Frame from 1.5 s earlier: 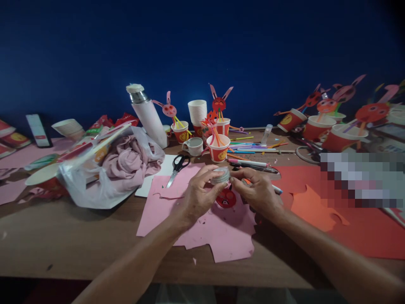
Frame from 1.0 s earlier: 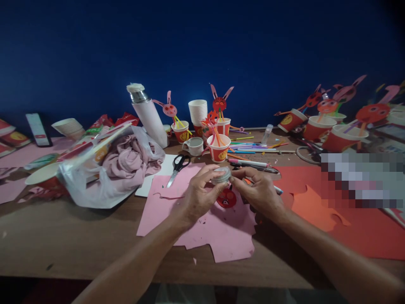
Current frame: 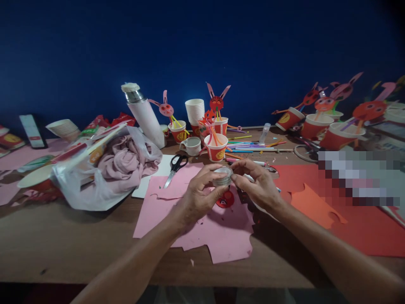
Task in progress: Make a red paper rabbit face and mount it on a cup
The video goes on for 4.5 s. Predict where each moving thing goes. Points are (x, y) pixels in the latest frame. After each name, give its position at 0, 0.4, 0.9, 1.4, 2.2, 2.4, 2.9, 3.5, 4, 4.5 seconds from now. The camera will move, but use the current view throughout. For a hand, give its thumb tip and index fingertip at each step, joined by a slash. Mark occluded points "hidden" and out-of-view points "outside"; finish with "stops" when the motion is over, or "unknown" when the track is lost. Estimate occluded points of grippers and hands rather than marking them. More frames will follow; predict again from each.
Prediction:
left hand: (228, 186)/(230, 177) (228, 187)/(232, 178) (226, 184)/(227, 175) (222, 180)/(227, 172) (228, 183)/(228, 176) (227, 184)/(227, 176) (226, 183)/(226, 175) (225, 180)/(224, 172) (221, 174)/(220, 168) (211, 170)/(220, 165)
right hand: (233, 176)/(230, 172) (233, 176)/(228, 174) (234, 174)/(227, 169) (232, 173)/(224, 175) (236, 178)/(236, 180) (235, 177)/(236, 180) (230, 172)/(233, 176) (231, 172)/(235, 178) (235, 175)/(241, 181) (232, 173)/(237, 180)

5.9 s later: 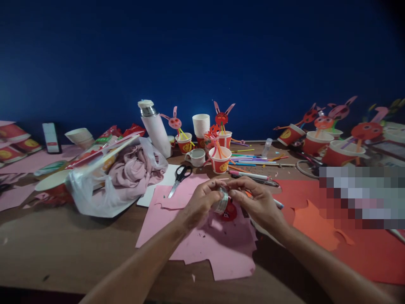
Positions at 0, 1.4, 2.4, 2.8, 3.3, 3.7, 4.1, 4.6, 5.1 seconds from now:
roll of clear tape: (221, 201) (224, 204) (228, 204) (231, 204) (226, 204) (227, 205) (223, 207) (223, 209) (224, 212)
left hand: (225, 197)/(229, 189) (231, 202)/(230, 193) (237, 192)/(234, 198) (240, 216)/(233, 199) (233, 211)/(231, 191) (235, 210)/(233, 200) (232, 212)/(234, 181) (233, 214)/(238, 181) (233, 220)/(248, 189)
right hand: (229, 191)/(224, 186) (231, 188)/(229, 194) (246, 179)/(243, 185) (250, 177)/(247, 183) (249, 174)/(249, 181) (249, 174)/(249, 180) (246, 178)/(246, 184) (245, 178)/(245, 185) (246, 181)/(246, 186)

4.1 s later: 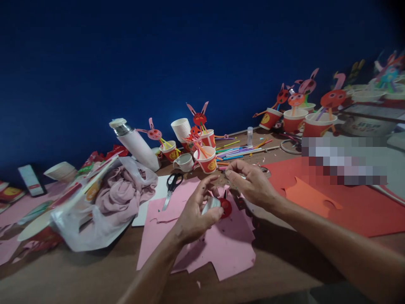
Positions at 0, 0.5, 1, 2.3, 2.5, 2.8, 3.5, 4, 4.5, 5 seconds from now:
roll of clear tape: (212, 207) (211, 209) (212, 212) (205, 204) (201, 200) (186, 193) (140, 175) (149, 178) (150, 182) (137, 180)
black-handled scissors: (171, 187) (171, 187) (171, 187) (171, 187) (171, 187) (171, 187) (171, 187) (180, 186) (191, 185) (204, 183)
left hand: (221, 210)/(218, 178) (222, 212)/(221, 178) (222, 217)/(230, 184) (213, 209)/(215, 176) (207, 205)/(208, 173) (193, 193)/(190, 164) (147, 170)/(139, 147) (157, 176)/(147, 153) (155, 180)/(149, 154) (143, 178)/(136, 153)
right hand: (228, 173)/(229, 179) (227, 173)/(229, 180) (228, 176)/(230, 181) (246, 152)/(244, 156) (260, 163)/(257, 166) (267, 171)/(266, 176) (216, 174)/(215, 179) (167, 191)/(164, 184) (163, 189)/(158, 182) (209, 182)/(209, 183)

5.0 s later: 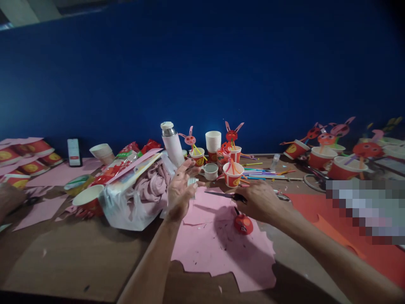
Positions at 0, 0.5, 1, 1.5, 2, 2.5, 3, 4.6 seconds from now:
roll of clear tape: (192, 183) (211, 192) (214, 196) (218, 199) (224, 204) (225, 206) (224, 206) (219, 203)
black-handled scissors: (233, 197) (257, 199) (266, 207) (257, 214) (256, 215) (259, 216) (260, 215) (303, 196)
left hand: (199, 183)/(193, 160) (218, 193)/(214, 170) (221, 198)/(220, 171) (226, 203)/(227, 176) (230, 214)/(234, 184) (230, 216)/(235, 185) (228, 216)/(234, 186) (224, 205)/(230, 182)
right hand: (241, 198)/(239, 199) (261, 198)/(247, 196) (268, 225)/(250, 208) (260, 229)/(246, 216) (259, 235)/(246, 221) (257, 232)/(246, 224) (259, 232)/(245, 221) (306, 197)/(301, 195)

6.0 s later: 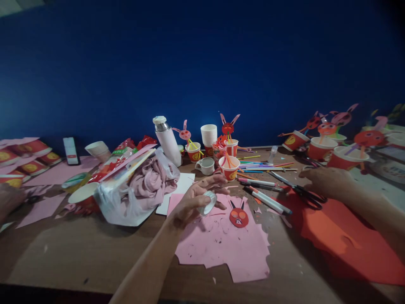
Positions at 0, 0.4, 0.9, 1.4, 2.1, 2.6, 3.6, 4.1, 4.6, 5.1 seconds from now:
roll of clear tape: (208, 202) (208, 210) (210, 212) (209, 210) (214, 206) (217, 203) (205, 199) (198, 197) stops
cut strip of clear tape: hidden hidden (226, 187) (233, 191) (241, 186) (241, 184) (230, 196) (230, 196) (233, 195) (227, 154)
left hand: (212, 203)/(223, 179) (205, 204)/(224, 183) (210, 209)/(228, 187) (213, 212)/(230, 194) (206, 204)/(212, 180) (226, 212)/(225, 173) (225, 186)/(231, 192) (232, 195)/(231, 205) (230, 194)/(225, 195) (224, 154)/(220, 154)
right hand: (306, 183)/(299, 178) (247, 183)/(231, 183) (240, 191)/(227, 197) (240, 193)/(238, 197) (244, 186)/(246, 190) (244, 183)/(245, 187) (239, 201)/(228, 197) (239, 201)/(228, 196) (236, 196)/(233, 197) (232, 154)/(233, 156)

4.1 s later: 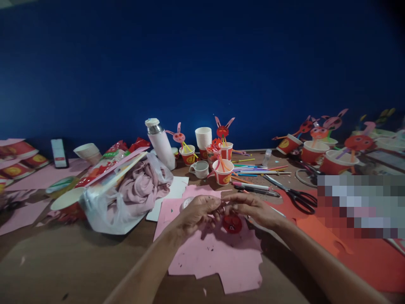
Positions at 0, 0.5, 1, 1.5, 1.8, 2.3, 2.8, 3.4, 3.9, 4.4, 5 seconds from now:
cut strip of clear tape: (223, 202) (225, 201) (220, 158) (218, 152) (219, 155) (220, 156) (220, 157) stops
left hand: (224, 201)/(223, 211) (223, 199)/(218, 201) (217, 159)/(213, 158) (213, 152)/(214, 151) (213, 156)/(215, 155) (215, 156)/(214, 156) (217, 157)/(214, 157) (217, 157)/(215, 157) (219, 158)/(217, 157) (224, 161)/(222, 158) (223, 161)/(223, 160)
right hand: (231, 207)/(220, 201) (229, 202)/(226, 203) (225, 159)/(227, 161) (224, 152)/(223, 153) (226, 155)/(223, 156) (225, 157)/(223, 159) (226, 158)/(223, 159) stops

